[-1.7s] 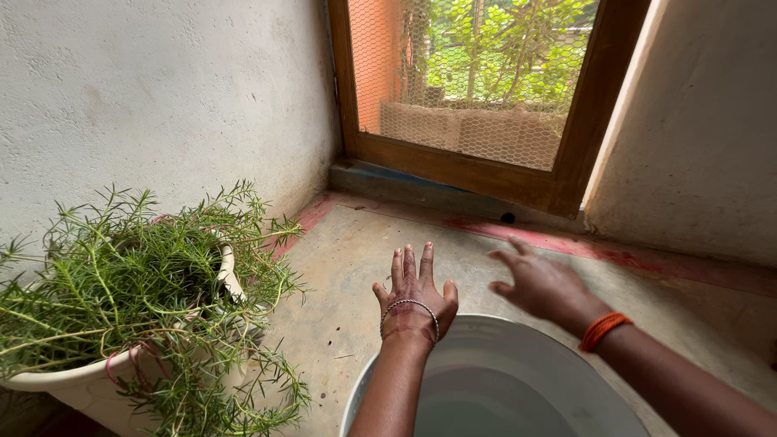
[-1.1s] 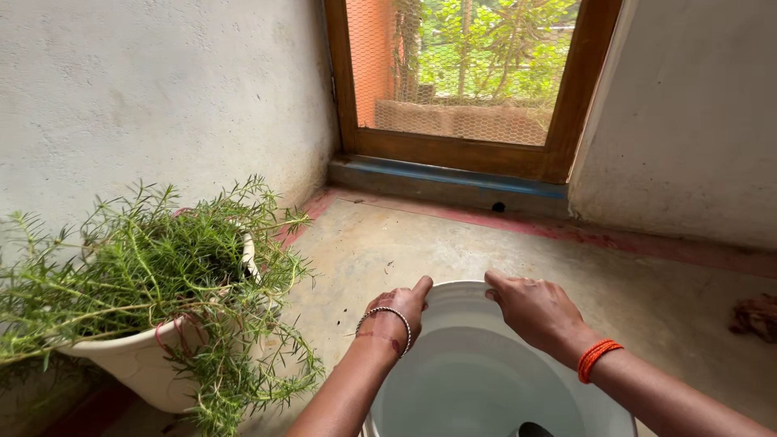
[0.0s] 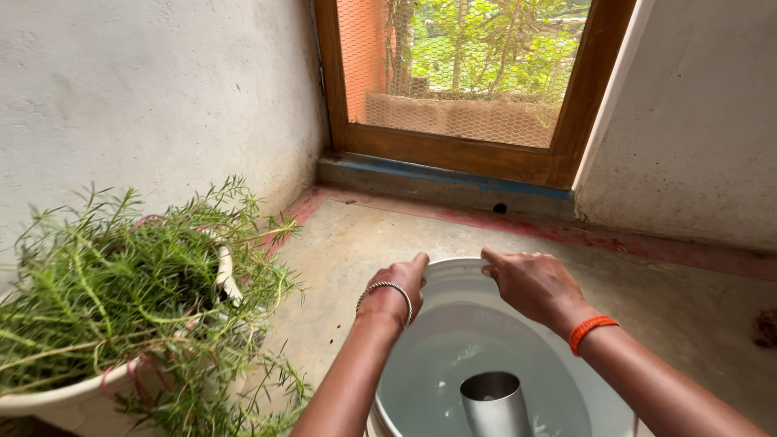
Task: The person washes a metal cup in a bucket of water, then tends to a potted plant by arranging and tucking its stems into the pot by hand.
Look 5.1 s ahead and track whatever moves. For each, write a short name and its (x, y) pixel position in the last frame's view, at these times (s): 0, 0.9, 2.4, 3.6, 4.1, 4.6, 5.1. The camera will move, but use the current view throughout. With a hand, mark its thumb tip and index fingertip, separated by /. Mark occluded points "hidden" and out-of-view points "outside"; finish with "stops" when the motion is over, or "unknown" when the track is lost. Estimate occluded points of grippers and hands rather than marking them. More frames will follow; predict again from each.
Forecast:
white plastic bucket: (500, 364) (480, 324) stops
steel cup: (495, 407) (495, 407) (469, 383) (519, 357) (493, 328) (497, 358) (469, 407)
left hand: (413, 288)/(419, 272) (435, 350)/(442, 298) (436, 359)/(443, 309) (518, 322)/(481, 327) (521, 359)/(468, 318) (476, 377)/(468, 327) (250, 356)/(260, 321)
right hand: (488, 267)/(495, 266) outside/(445, 394) (498, 373)/(454, 349) (501, 340)/(480, 275) (497, 360)/(490, 299) (510, 393)/(490, 320) (450, 315)/(434, 270)

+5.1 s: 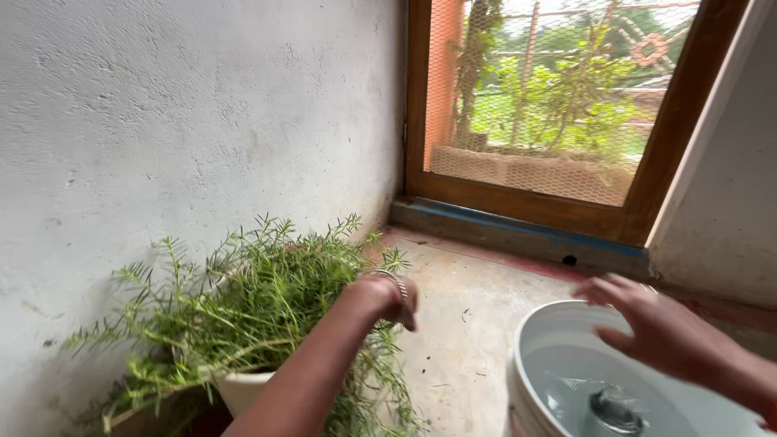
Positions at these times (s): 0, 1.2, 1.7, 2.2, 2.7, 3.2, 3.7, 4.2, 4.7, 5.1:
green leafy plant stems: (267, 310) (267, 269) (278, 269) (273, 269) (269, 268) (276, 269) (271, 265) (284, 277) stops
left hand: (407, 340)/(408, 315) (308, 330)/(306, 305) (306, 340)/(307, 305) (294, 337)/(276, 333) (293, 335)/(273, 323) (322, 300)/(322, 299) (321, 281)/(331, 286) (295, 274)/(310, 258) (304, 295)/(308, 278) (323, 277)/(314, 271)
right hand: (594, 335)/(578, 295) (341, 301)/(345, 298) (335, 319)/(330, 307) (332, 316)/(323, 306) (312, 322)/(313, 317) (339, 279)/(334, 272) (334, 249)/(319, 235) (349, 254)/(342, 249) (339, 279)/(329, 261) (343, 264)/(333, 263)

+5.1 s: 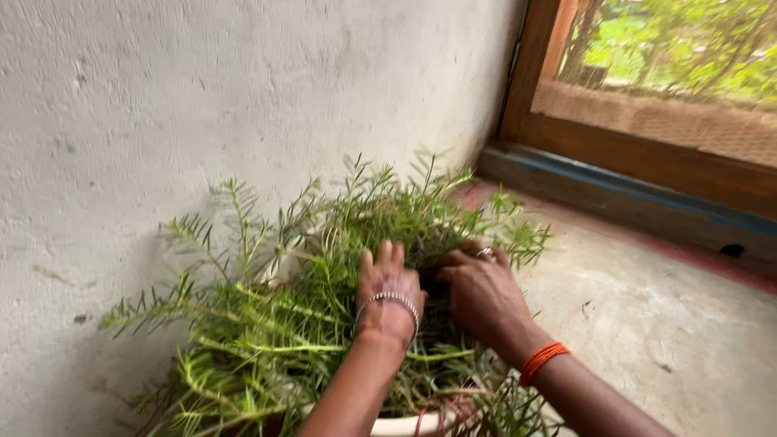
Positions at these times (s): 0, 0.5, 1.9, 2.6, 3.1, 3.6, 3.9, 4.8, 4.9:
green leafy plant stems: (370, 291) (365, 288) (367, 288) (369, 267) (366, 267) (372, 270) (373, 271) (369, 274) (368, 276)
left hand: (418, 294)/(402, 281) (415, 311)/(402, 276) (464, 305)/(467, 298) (442, 271)/(455, 259) (454, 193)/(465, 200) (437, 242)/(420, 244) (424, 285)/(407, 249) (408, 294)/(412, 258) (407, 294)/(413, 257)
right hand: (459, 284)/(439, 278) (448, 304)/(424, 294) (497, 229)/(484, 219) (499, 274)/(481, 271) (446, 243)/(435, 234) (451, 285)/(431, 260) (468, 259)/(450, 256) (449, 274)/(463, 244) (450, 270)/(460, 252)

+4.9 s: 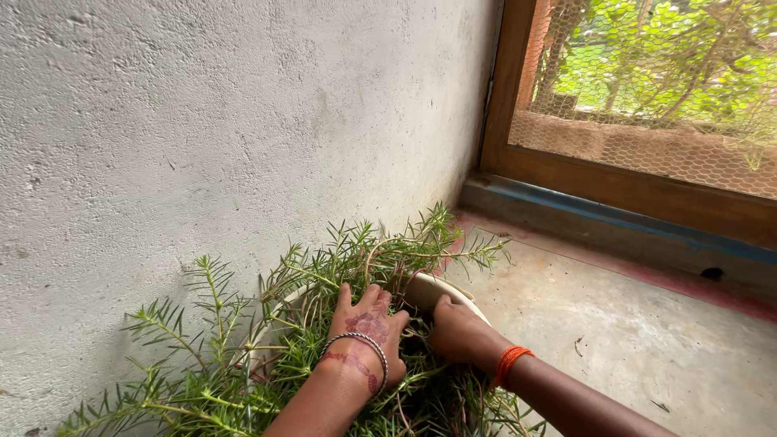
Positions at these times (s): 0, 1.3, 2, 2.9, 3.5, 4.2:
green leafy plant stems: (354, 340) (353, 337) (348, 349) (335, 358) (348, 346) (351, 347)
left hand: (395, 363)/(399, 320) (393, 362)/(398, 322) (357, 327)/(330, 299) (319, 350)/(338, 282) (307, 281)/(314, 306) (325, 353)/(321, 353)
right hand: (438, 326)/(447, 304) (433, 332)/(435, 330) (382, 288)/(372, 278) (330, 350)/(302, 355) (351, 367)/(326, 349) (350, 366)/(316, 344)

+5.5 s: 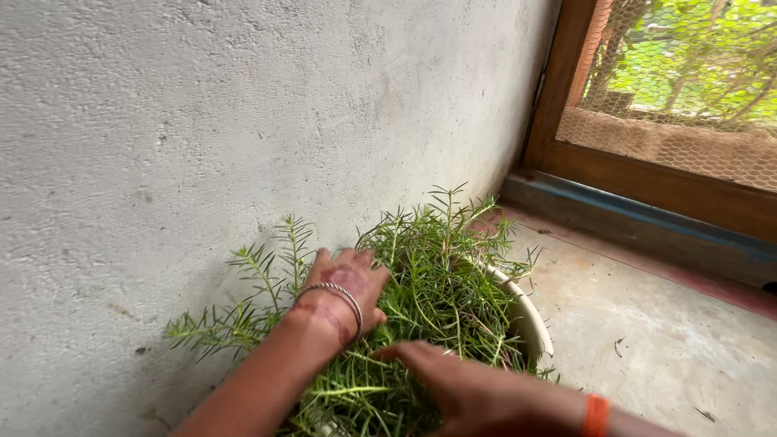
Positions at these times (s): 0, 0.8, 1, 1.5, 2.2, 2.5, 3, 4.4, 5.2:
left hand: (382, 324)/(375, 283) (344, 398)/(380, 295) (364, 361)/(381, 302) (392, 288)/(455, 269) (381, 401)/(380, 400) (397, 398)/(391, 405) (393, 410)/(388, 413) (388, 404)/(381, 402) (392, 415)/(383, 391)
right hand: outside/(384, 355) (399, 373)/(393, 314) (402, 368)/(397, 304) (419, 373)/(441, 315) (424, 367)/(440, 320) (429, 366)/(435, 327) (426, 370)/(435, 317) (423, 369)/(439, 317) (424, 370)/(437, 331)

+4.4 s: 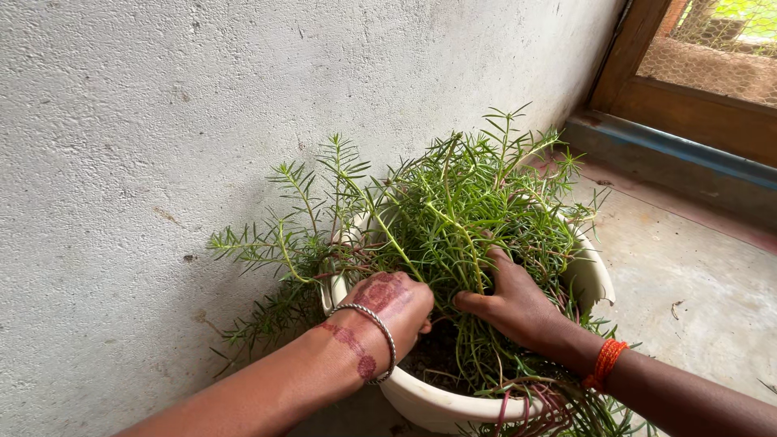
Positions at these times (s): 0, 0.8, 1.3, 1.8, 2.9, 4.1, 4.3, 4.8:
left hand: (418, 330)/(411, 327) (422, 341)/(414, 317) (416, 350)/(426, 339) (416, 353)/(425, 339) (412, 378)/(414, 362) (411, 375)/(403, 359) (411, 383)/(402, 368) (429, 380)/(417, 378)
right hand: (458, 302)/(479, 252) (458, 303)/(476, 266) (459, 301)/(472, 263) (458, 302)/(472, 257) (457, 303)/(479, 251) (453, 304)/(470, 258) (450, 302)/(467, 255) (451, 304)/(454, 244)

